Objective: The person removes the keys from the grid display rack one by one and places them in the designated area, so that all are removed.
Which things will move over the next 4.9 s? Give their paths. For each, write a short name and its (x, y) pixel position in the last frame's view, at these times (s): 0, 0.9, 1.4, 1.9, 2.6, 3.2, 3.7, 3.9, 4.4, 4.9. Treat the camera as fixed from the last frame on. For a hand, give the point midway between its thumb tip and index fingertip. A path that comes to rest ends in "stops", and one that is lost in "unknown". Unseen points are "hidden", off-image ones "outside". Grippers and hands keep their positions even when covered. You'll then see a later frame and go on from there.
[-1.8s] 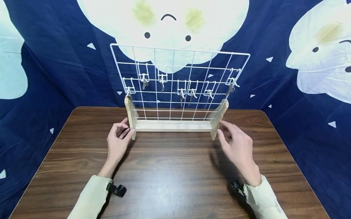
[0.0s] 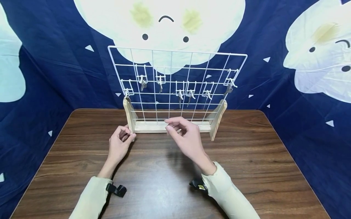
silver key on a ring: (128, 99) (128, 99) (128, 99) (128, 99) (128, 98) (126, 100) (125, 103) (125, 103) (125, 108) (131, 120)
right hand: (161, 125) (135, 110) (129, 102) (125, 100) (120, 97) (121, 99) (121, 102) (120, 102) (121, 104) (126, 114)

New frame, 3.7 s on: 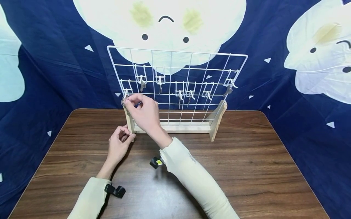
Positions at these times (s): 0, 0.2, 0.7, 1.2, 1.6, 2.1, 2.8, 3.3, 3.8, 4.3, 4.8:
silver key on a ring: (124, 103) (124, 104) (124, 108) (130, 120) (134, 127) (136, 137) (138, 144) (137, 148) (138, 151) (138, 153) (138, 154)
right hand: (120, 102) (120, 102) (120, 104) (126, 115) (130, 122) (133, 131) (134, 140) (134, 144) (135, 147) stops

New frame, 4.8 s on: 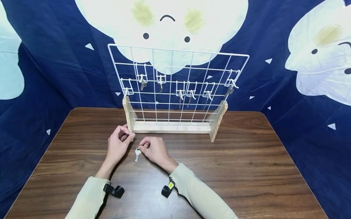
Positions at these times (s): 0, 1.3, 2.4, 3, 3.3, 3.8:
right hand: (134, 147) (135, 141) (135, 125) (140, 105) (138, 95) (135, 90)

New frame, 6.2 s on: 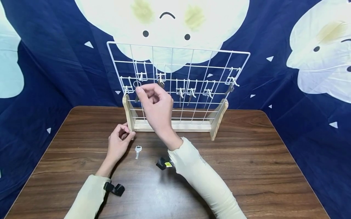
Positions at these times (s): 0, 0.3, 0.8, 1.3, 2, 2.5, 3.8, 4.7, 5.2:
silver key on a ring: (137, 94) (135, 102) (138, 113) (137, 121) (138, 131) (142, 137) (148, 148) (148, 150) (148, 151)
right hand: (132, 89) (130, 96) (133, 107) (133, 114) (134, 125) (138, 132) (143, 144) stops

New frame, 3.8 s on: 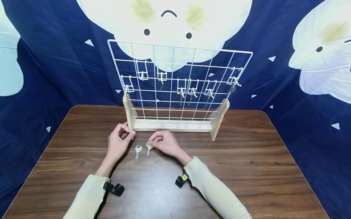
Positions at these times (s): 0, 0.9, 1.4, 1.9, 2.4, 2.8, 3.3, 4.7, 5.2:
right hand: (144, 144) (144, 145) (143, 146) (142, 145) (142, 145) (142, 145) (143, 141) (154, 116) (156, 104)

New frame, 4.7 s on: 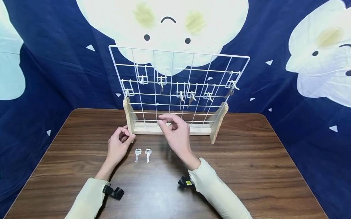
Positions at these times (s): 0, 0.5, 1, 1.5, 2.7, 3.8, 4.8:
silver key on a ring: (162, 88) (162, 88) (162, 88) (162, 88) (159, 97) (158, 104) (157, 122)
right hand: (154, 119) (156, 107) (155, 97) (154, 90) (155, 86) (155, 93) (154, 116)

